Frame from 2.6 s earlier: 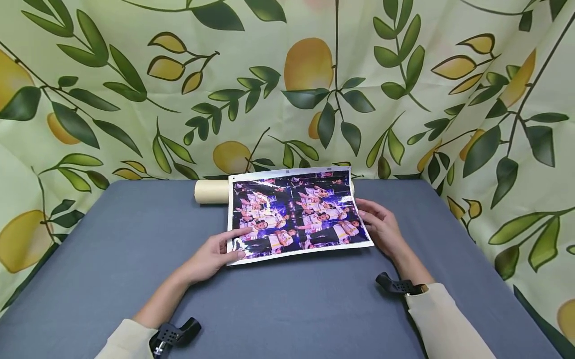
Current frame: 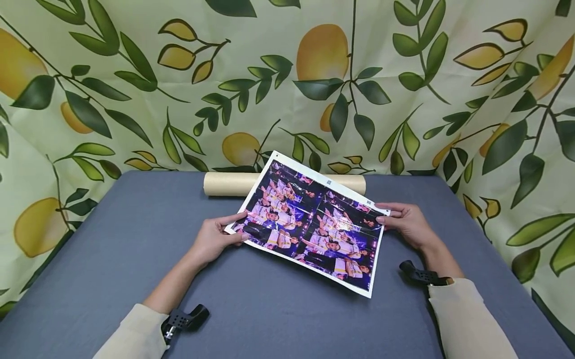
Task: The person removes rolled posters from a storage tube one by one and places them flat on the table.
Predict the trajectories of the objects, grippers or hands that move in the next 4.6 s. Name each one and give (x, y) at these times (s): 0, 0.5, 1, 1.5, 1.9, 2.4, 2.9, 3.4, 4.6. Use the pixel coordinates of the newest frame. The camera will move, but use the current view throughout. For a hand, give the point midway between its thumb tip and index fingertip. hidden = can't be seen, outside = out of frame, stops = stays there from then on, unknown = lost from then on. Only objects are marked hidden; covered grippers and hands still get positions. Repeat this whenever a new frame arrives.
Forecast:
glossy group photo poster: (313, 222) (313, 218) (310, 231) (311, 226) (310, 230) (309, 229) (301, 215) (293, 199) (297, 203)
right hand: (381, 214) (384, 212) (377, 223) (374, 223) (376, 222) (379, 215) (379, 205) (353, 234) (354, 237)

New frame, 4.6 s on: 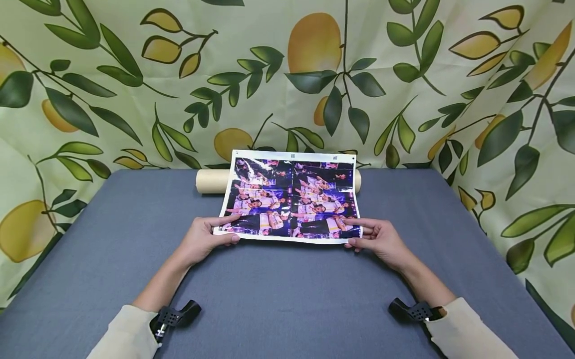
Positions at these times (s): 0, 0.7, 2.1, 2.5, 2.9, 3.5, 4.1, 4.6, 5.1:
glossy group photo poster: (291, 199) (292, 198) (294, 198) (297, 201) (297, 201) (291, 187) (322, 206) (311, 210) (302, 199)
left hand: (240, 228) (241, 225) (244, 229) (244, 229) (243, 228) (251, 222) (300, 252) (247, 210) (252, 212)
right hand: (350, 232) (352, 230) (348, 227) (349, 229) (351, 227) (376, 204) (322, 238) (329, 243) (344, 224)

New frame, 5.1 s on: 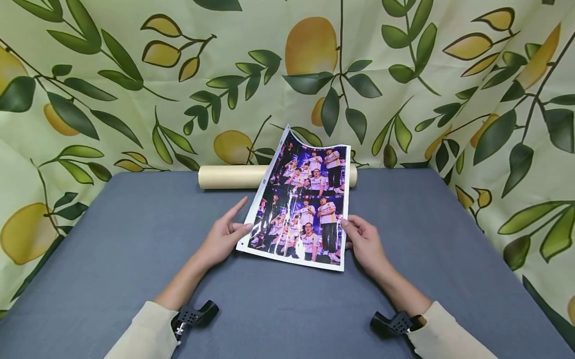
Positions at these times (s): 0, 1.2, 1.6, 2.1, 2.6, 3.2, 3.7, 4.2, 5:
left hand: (251, 212) (272, 243) (272, 246) (270, 238) (269, 239) (270, 224) (272, 226) (272, 224) (275, 237)
right hand: (342, 224) (345, 234) (342, 248) (346, 242) (348, 232) (348, 227) (346, 229) (347, 227) (349, 218)

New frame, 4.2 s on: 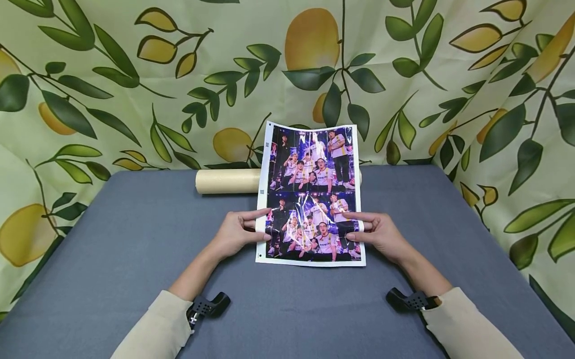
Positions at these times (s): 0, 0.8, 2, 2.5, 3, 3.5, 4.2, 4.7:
glossy group photo poster: (310, 193) (309, 207) (307, 210) (310, 217) (308, 231) (308, 233) (307, 231) (307, 236)
left hand: (272, 224) (276, 237) (277, 206) (278, 211) (274, 199) stops
right hand: (349, 227) (351, 218) (348, 204) (350, 195) (344, 201) stops

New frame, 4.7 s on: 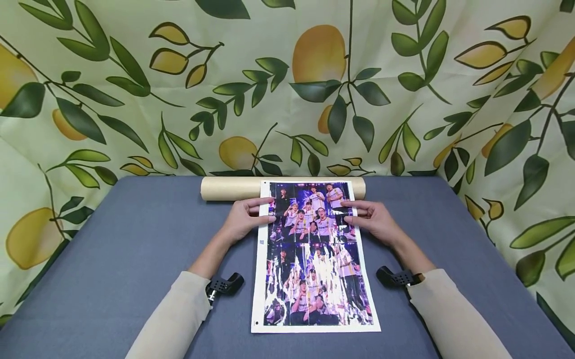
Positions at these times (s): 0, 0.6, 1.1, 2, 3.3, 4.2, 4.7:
glossy group photo poster: (311, 245) (311, 240) (310, 239) (300, 227) (299, 216) stops
cardboard storage tube: (254, 187) (254, 187) (254, 187) (254, 187) (254, 187) (276, 179) (276, 180)
left hand: (277, 209) (273, 209) (275, 216) (269, 211) (261, 196) (196, 175) (200, 181)
right hand: (347, 212) (345, 209) (340, 217) (330, 214) (336, 198) (313, 169) (286, 174)

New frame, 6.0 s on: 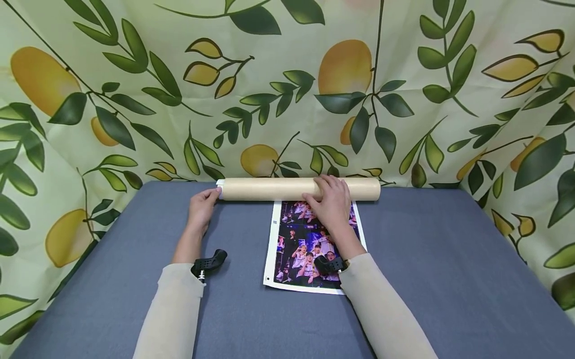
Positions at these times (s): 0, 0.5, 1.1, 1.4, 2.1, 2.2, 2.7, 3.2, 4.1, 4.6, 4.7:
cardboard storage tube: (301, 189) (311, 190) (314, 191) (315, 191) (316, 191) (317, 190) (323, 191) (326, 190) (337, 191) (353, 191) (356, 191)
white rolled poster: (219, 187) (223, 189) (210, 192) (210, 191) (211, 189) (211, 189) (206, 191) (208, 190) (212, 191) stops
left hand: (221, 190) (215, 188) (183, 190) unknown
right hand: (312, 186) (318, 187) (324, 188) (324, 187) (326, 188) (327, 188) (335, 188) (306, 190) (304, 190) (320, 189) (322, 189)

